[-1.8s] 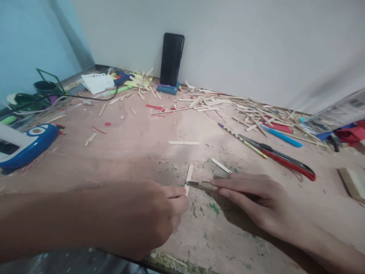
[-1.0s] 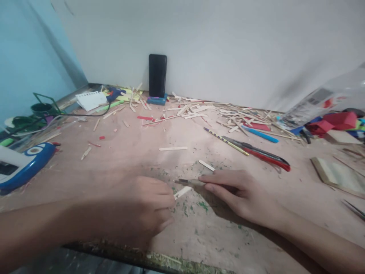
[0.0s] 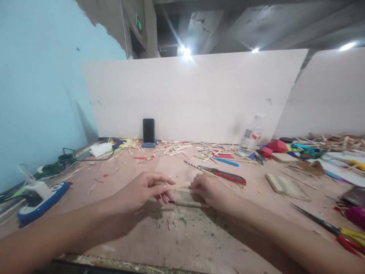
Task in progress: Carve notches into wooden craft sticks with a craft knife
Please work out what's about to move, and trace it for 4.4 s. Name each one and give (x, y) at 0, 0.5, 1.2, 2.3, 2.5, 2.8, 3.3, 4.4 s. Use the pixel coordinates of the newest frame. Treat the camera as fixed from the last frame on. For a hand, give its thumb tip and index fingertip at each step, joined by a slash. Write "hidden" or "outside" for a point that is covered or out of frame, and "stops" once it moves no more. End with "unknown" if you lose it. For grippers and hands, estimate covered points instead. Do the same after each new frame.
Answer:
craft knife with olive-grey handle: (191, 204) (191, 204) (191, 204) (191, 204) (191, 204) (191, 204) (191, 204) (177, 198)
wooden craft stick: (180, 190) (170, 187) (169, 170) (171, 181) (174, 178) (177, 183) (178, 188) (176, 224)
wooden craft stick: (186, 181) (189, 175) (180, 182) (175, 189) (177, 190) (184, 186) (188, 177) (183, 187)
left hand: (175, 187)/(173, 188) (172, 181)/(170, 181) (171, 180)/(168, 185) (169, 190)/(165, 199) (172, 188)/(166, 204) (174, 192)/(169, 204) (170, 195)/(170, 205) (169, 221)/(154, 228)
right hand: (189, 189)/(188, 182) (186, 177)/(185, 178) (182, 188)/(183, 193) (176, 195)/(180, 207) (177, 195)/(180, 208) (183, 190)/(187, 201) (187, 182)/(191, 191) (186, 195)/(185, 198)

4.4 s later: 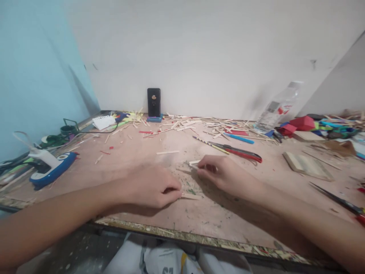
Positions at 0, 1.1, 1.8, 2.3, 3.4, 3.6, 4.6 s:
craft knife with olive-grey handle: (191, 173) (187, 170) (187, 169) (191, 172) (187, 174) (187, 174) (181, 174)
wooden craft stick: (188, 196) (176, 202) (190, 197) (189, 201) stops
left hand: (180, 194)/(165, 199) (181, 199)/(178, 203) stops
right hand: (198, 171)/(197, 173) (186, 185)/(192, 189) (186, 184)/(193, 190) (192, 189)/(191, 187) (190, 189)/(190, 190) (191, 189)/(190, 190) (185, 188)/(189, 194)

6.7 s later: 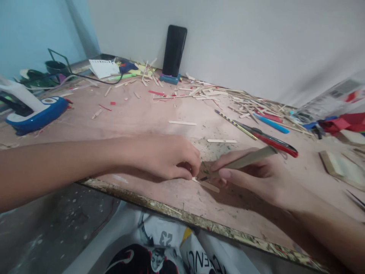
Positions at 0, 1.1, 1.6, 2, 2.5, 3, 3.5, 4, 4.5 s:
craft knife with olive-grey handle: (241, 163) (249, 160) (245, 167) (243, 168) (235, 169) (236, 158) (255, 148) (241, 149) (230, 152)
wooden craft stick: (205, 184) (204, 185) (205, 185) (204, 185) (204, 186) (205, 185) (210, 165) (196, 153) (191, 149)
left hand: (191, 177)/(192, 183) (188, 174)/(189, 183) (188, 175)/(190, 184) (189, 176)/(190, 184) (187, 175)/(189, 184) (189, 175)/(193, 184) (202, 162)/(197, 166) (202, 143)/(201, 144) (198, 141)/(204, 135)
right hand: (215, 178)/(208, 170) (222, 164)/(221, 175) (214, 173)/(212, 178) (214, 175)/(211, 181) (207, 180)/(203, 183) (214, 168)/(215, 175) (237, 151)/(230, 151) (241, 149)/(221, 146) (231, 155)/(216, 147)

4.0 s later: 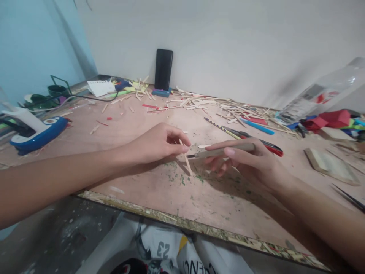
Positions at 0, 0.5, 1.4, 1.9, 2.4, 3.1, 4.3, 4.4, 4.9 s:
craft knife with olive-grey handle: (222, 151) (215, 155) (216, 156) (216, 157) (219, 160) (217, 161) (216, 161) (216, 162) (220, 168)
wooden craft stick: (186, 158) (182, 155) (182, 156) (183, 159) (184, 160) (185, 161) (186, 166) stops
left hand: (190, 149)/(190, 150) (187, 148)/(192, 142) (187, 148)/(193, 144) (188, 150)/(191, 146) (189, 151)/(192, 150) (189, 153)/(194, 151) (188, 156)/(194, 154) (188, 156)/(194, 154) (189, 159)/(195, 157)
right hand: (221, 152)/(206, 151) (216, 158)/(203, 152) (216, 158)/(206, 153) (214, 159)/(204, 156) (213, 163)/(203, 158) (207, 162)/(204, 162) (210, 167)/(202, 160) (210, 167)/(202, 162) (210, 173)/(207, 171)

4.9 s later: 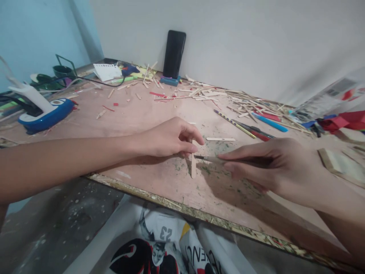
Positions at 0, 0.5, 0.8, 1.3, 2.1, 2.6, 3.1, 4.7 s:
craft knife with olive-grey handle: (232, 161) (230, 160) (231, 161) (226, 160) (230, 152) (237, 151) (247, 144) (241, 166)
wooden craft stick: (193, 160) (193, 161) (193, 161) (192, 162) (198, 162) (199, 175) (202, 172) (204, 176)
left hand: (198, 150)/(204, 149) (198, 152)/(204, 149) (198, 152)/(204, 150) (198, 152)/(204, 151) (185, 156)/(188, 160) (188, 166)/(188, 169) (190, 165)/(190, 173) (189, 169)/(189, 173)
right hand: (221, 166)/(216, 164) (220, 164)/(217, 165) (220, 167)/(217, 165) (221, 164)/(213, 162) (226, 155)/(223, 156) (230, 155)/(233, 151) (231, 151)/(240, 160) (220, 177)/(208, 172)

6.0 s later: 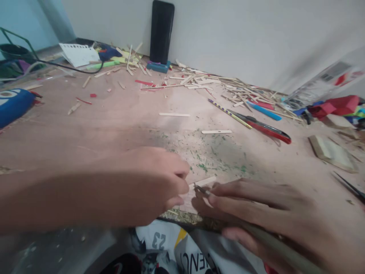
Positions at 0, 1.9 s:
craft knife with olive-grey handle: (251, 228) (238, 250)
left hand: (180, 196)/(169, 200) (187, 192)/(191, 188)
right hand: (234, 225)/(202, 205) (233, 229)/(214, 220)

